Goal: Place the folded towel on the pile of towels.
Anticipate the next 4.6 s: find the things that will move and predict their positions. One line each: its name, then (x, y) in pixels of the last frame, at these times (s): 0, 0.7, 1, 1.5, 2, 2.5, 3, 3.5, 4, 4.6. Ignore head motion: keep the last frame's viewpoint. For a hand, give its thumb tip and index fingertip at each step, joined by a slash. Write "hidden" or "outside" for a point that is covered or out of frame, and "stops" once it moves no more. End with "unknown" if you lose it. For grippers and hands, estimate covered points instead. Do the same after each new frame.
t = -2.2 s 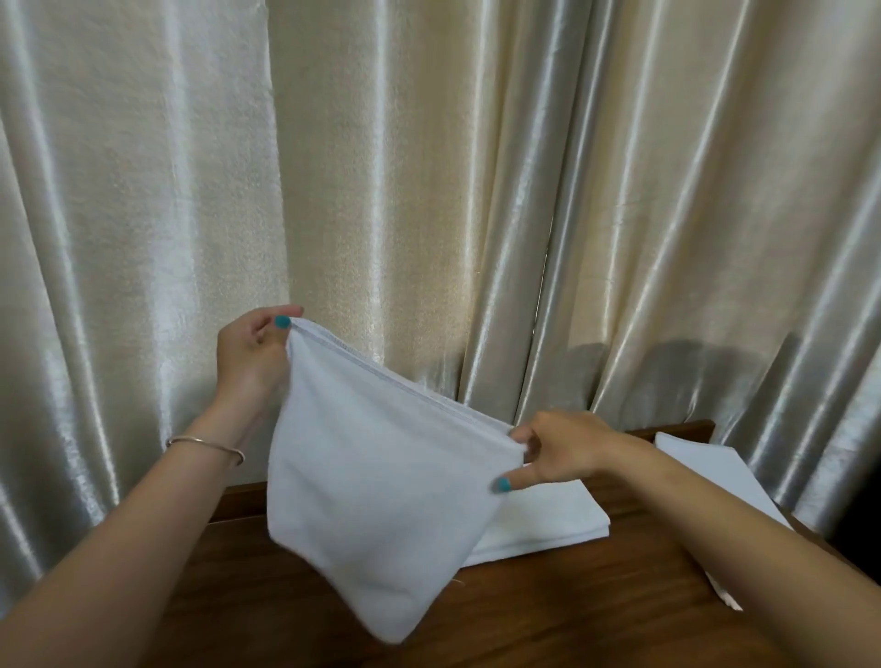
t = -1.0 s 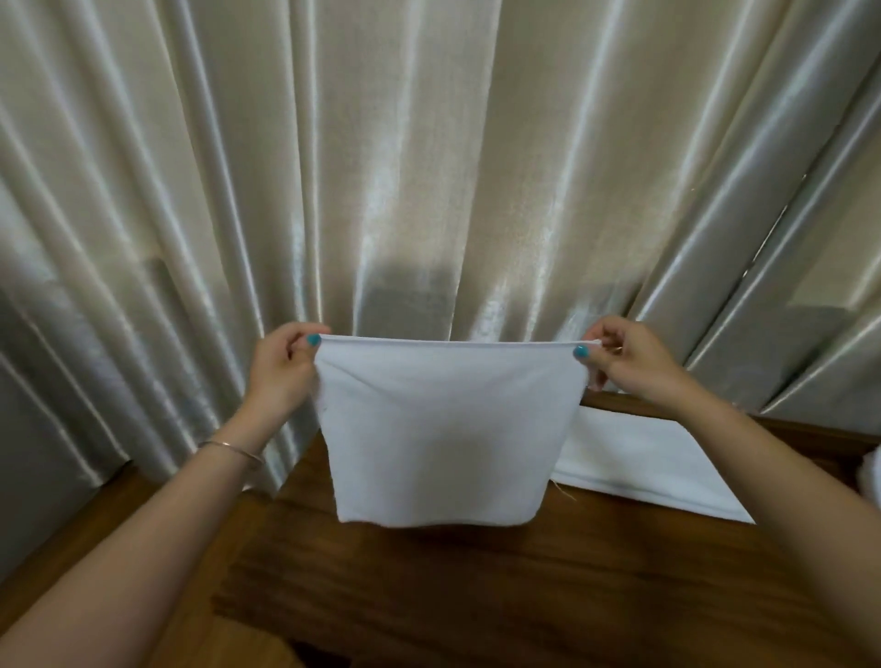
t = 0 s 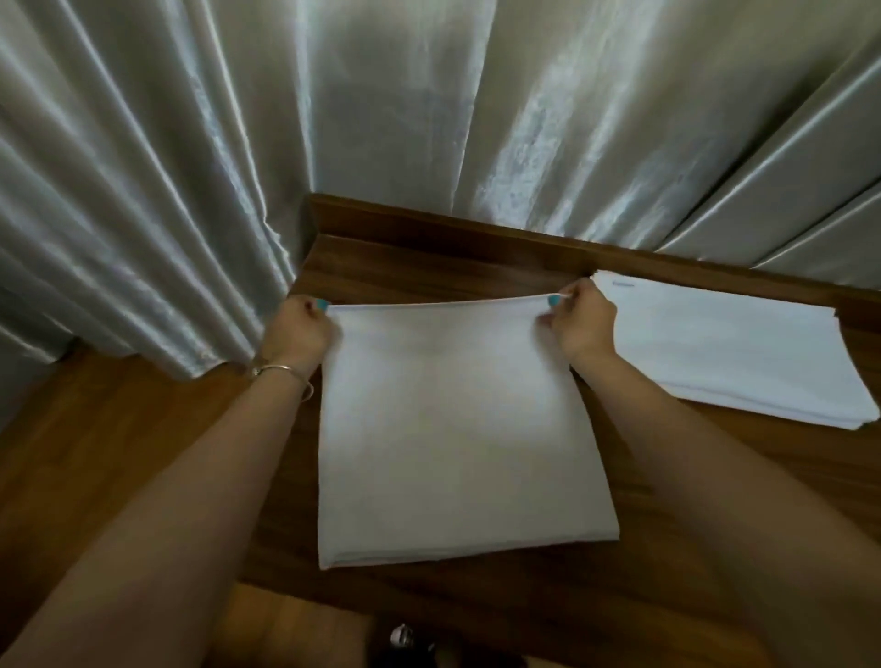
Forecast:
white towel: (457, 424) (436, 383) (436, 383) (436, 383) (434, 394) (437, 417) (432, 382) (426, 345) stops
left hand: (319, 315)/(321, 314) (408, 356)/(390, 320) (400, 375)/(391, 344) (357, 457)/(348, 418) (344, 473)/(311, 478) (303, 527)/(334, 479) (300, 443)/(310, 419) (322, 312)/(316, 333) (387, 312)/(381, 295) (384, 319)/(347, 286)
right hand: (551, 310)/(559, 298) (453, 356)/(457, 320) (496, 365)/(513, 329) (542, 446)/(545, 405) (559, 469)/(578, 415) (615, 480)/(566, 450) (572, 410)/(566, 400) (529, 293)/(531, 305) (437, 302)/(444, 278) (502, 312)/(521, 288)

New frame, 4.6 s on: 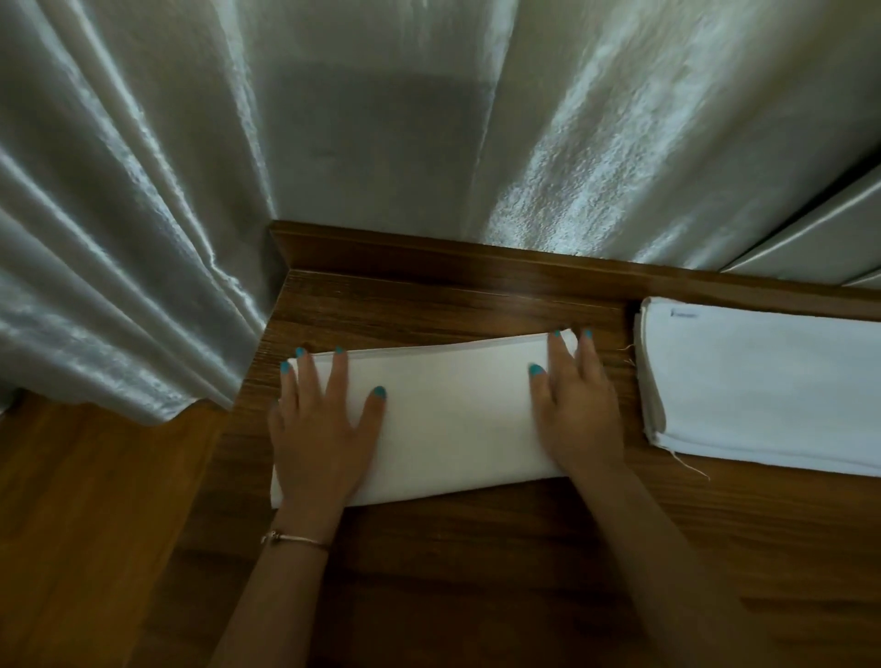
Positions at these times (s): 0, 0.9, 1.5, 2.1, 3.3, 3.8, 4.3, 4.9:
white towel: (440, 419) (539, 387) (858, 369) (834, 383) (822, 405) outside outside outside
small stack of folded white towels: (771, 386) (771, 386) (771, 386) (771, 386) (756, 481) outside outside hidden
left hand: (384, 391)/(331, 346) (431, 324)/(399, 327) (713, 308)/(698, 321) (856, 374)/(793, 322) (771, 376)/(696, 379) outside outside outside
right hand: (536, 367)/(556, 330) (685, 297)/(688, 316) outside (859, 367)/(856, 318) outside outside outside outside

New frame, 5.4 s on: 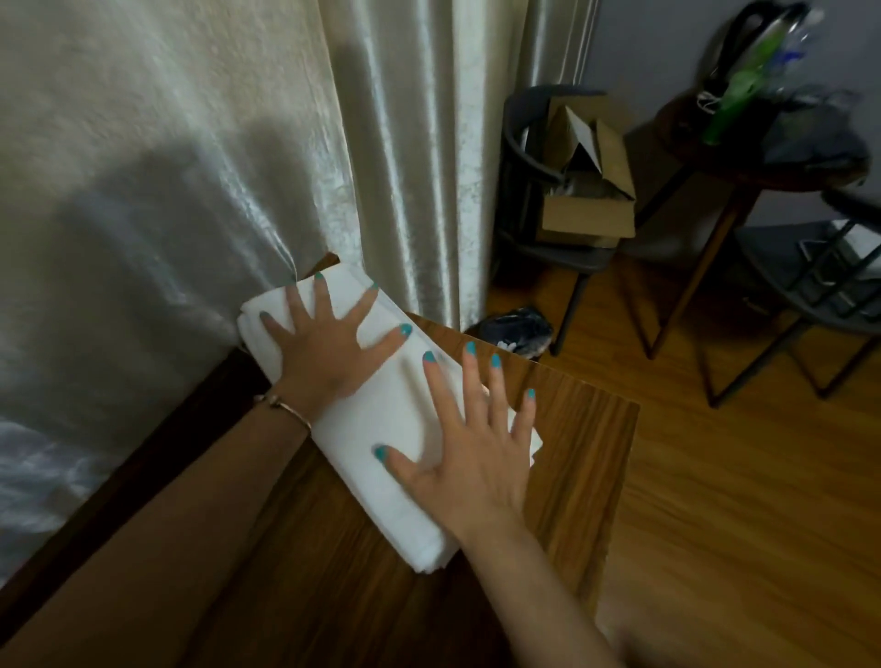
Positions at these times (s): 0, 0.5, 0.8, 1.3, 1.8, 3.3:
white towel: (388, 410) (388, 410) (394, 412) (409, 394) (423, 357) (420, 356)
thick pile of folded white towels: hidden hidden (450, 533) (478, 510) (498, 451) hidden
left hand: (400, 336)/(373, 289) (399, 345)/(373, 299) (382, 332)/(330, 295) (375, 334)/(296, 328) (388, 307)/(312, 310) (400, 295)/(344, 278)
right hand: (387, 442)/(432, 359) (410, 443)/(463, 397) (436, 449)/(466, 366) (463, 430)/(450, 356) (498, 372)/(457, 319) (448, 392)/(428, 361)

